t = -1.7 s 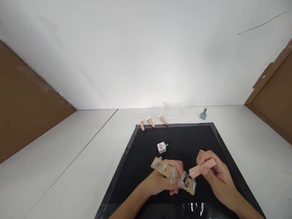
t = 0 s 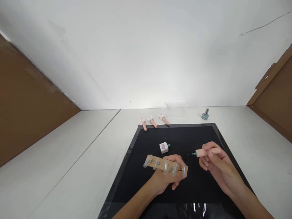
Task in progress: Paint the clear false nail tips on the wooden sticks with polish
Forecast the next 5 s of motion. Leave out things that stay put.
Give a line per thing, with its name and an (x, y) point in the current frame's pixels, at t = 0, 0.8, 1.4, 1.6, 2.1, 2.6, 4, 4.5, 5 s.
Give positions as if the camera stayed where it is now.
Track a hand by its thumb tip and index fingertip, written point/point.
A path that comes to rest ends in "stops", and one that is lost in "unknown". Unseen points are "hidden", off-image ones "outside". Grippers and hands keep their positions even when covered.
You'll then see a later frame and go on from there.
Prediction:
pink nail polish brush cap: (206, 152) (201, 165) (200, 164) (198, 164) (210, 166) (210, 164) (209, 170) stops
left hand: (189, 176)/(183, 171) (191, 176)/(185, 172) (190, 175)/(184, 173) (190, 176)/(184, 173) (189, 173)/(182, 171) (191, 184)/(184, 174) (191, 180)/(187, 175) stops
right hand: (209, 149)/(206, 155) (194, 158)/(199, 170) (190, 159)/(196, 167) (192, 159)/(197, 167) (210, 165)/(205, 166) (210, 167)/(204, 165) (204, 173)/(201, 174) (204, 175)/(200, 170) (205, 173)/(200, 170)

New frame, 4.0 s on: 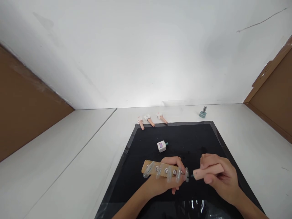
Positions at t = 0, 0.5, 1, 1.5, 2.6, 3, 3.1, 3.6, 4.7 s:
wooden holder with clear false nail tips: (165, 170) (165, 170) (165, 171) (164, 169) (165, 167) (166, 167) (166, 167) (165, 168) (169, 174)
pink nail polish brush cap: (207, 172) (204, 169) (205, 171) (209, 156) (202, 170) (203, 175) (203, 175) (209, 174) (205, 174)
left hand: (189, 182)/(184, 176) (189, 181)/(184, 177) (189, 181)/(184, 177) (188, 178)/(181, 175) (189, 180)/(182, 174) (190, 180)/(183, 174) (191, 180)/(183, 174) (188, 180)/(182, 176) (189, 189)/(186, 183)
right hand: (202, 176)/(199, 176) (202, 178)/(198, 173) (203, 176)/(198, 172) (212, 152)/(204, 156) (196, 166)/(196, 182) (196, 169)/(200, 181) (197, 169)/(201, 181) (204, 170)/(204, 179) (200, 166)/(204, 180)

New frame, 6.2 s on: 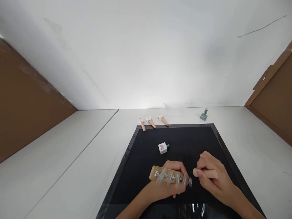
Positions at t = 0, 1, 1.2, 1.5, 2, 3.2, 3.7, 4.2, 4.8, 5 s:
wooden holder with clear false nail tips: (170, 177) (167, 170) (167, 169) (167, 172) (166, 172) (168, 176) (166, 175) (168, 173) (166, 169) (167, 168)
left hand: (189, 188)/(186, 184) (191, 182)/(183, 177) (191, 183)/(183, 178) (191, 186)/(184, 181) (189, 186)/(182, 181) (189, 194)/(181, 187) (186, 192)/(180, 187) (188, 190)/(182, 186) (181, 183)/(176, 177) (182, 182)/(177, 176)
right hand: (199, 166)/(202, 178) (203, 168)/(199, 181) (200, 170)/(199, 185) (199, 166)/(199, 180) (203, 169)/(198, 182) (204, 170)/(196, 180) (205, 169)/(198, 182) (201, 172)/(195, 187) (207, 172)/(196, 178) (206, 176)/(195, 179)

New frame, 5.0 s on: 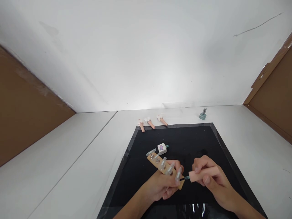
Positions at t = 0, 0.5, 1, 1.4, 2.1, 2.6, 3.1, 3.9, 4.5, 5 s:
wooden holder with clear false nail tips: (166, 169) (166, 170) (165, 171) (165, 171) (166, 172) (168, 175) (169, 176) (168, 173) stops
left hand: (180, 183)/(175, 177) (183, 187)/(179, 178) (181, 187)/(179, 176) (182, 183)/(178, 177) (184, 187)/(180, 181) (186, 191)/(182, 184) (189, 191)/(182, 183) (188, 185)/(181, 180) stops
right hand: (204, 176)/(193, 180) (199, 174)/(190, 184) (203, 170)/(194, 176) (203, 171)/(192, 179) (202, 170)/(194, 185) (203, 165)/(194, 175) (204, 164)/(193, 172) (204, 164)/(195, 174) (203, 165)/(194, 175) (200, 167)/(195, 189)

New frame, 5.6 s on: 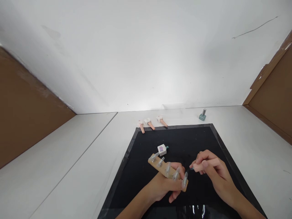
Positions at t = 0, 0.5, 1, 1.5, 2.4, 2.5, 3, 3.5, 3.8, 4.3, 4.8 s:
pink nail polish brush cap: (205, 165) (204, 168) (203, 170) (203, 170) (205, 165) (207, 163) (205, 165) (205, 167) (206, 168) (204, 165) (204, 168)
left hand: (188, 185)/(181, 181) (189, 183)/(182, 180) (189, 183)/(182, 179) (192, 180)/(184, 176) (195, 185)/(187, 180) (194, 186)/(186, 180) (194, 186)/(187, 182) (195, 186)/(187, 181) (194, 186)/(186, 181) (193, 185)/(187, 181) (192, 181)/(185, 178)
right hand: (201, 159)/(195, 176) (197, 162)/(194, 182) (197, 163)/(193, 182) (197, 163)/(195, 180) (197, 159)/(198, 173) (198, 158)/(201, 175) (197, 159)/(200, 175) (196, 161)/(200, 177) (197, 161)/(200, 179) (196, 159)/(197, 174) (197, 162)/(194, 178)

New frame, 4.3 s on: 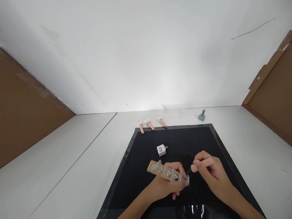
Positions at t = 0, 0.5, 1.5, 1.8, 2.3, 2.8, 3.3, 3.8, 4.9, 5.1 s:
pink nail polish brush cap: (202, 165) (201, 168) (203, 163) (199, 171) (202, 167) (200, 167) (201, 169) stops
left hand: (191, 185)/(185, 181) (190, 181)/(183, 177) (182, 185)/(175, 181) (182, 182)/(176, 178) (181, 185)/(175, 181) (182, 185)/(177, 181) (183, 185)/(178, 181) (186, 186)/(180, 183) stops
right hand: (194, 159)/(194, 174) (194, 162)/(192, 178) (200, 161)/(191, 166) (197, 170)/(187, 179) (202, 165)/(191, 171) (199, 165)/(190, 173) (198, 168)/(190, 177) (199, 167)/(191, 176) (192, 163)/(192, 174) (192, 165)/(193, 178)

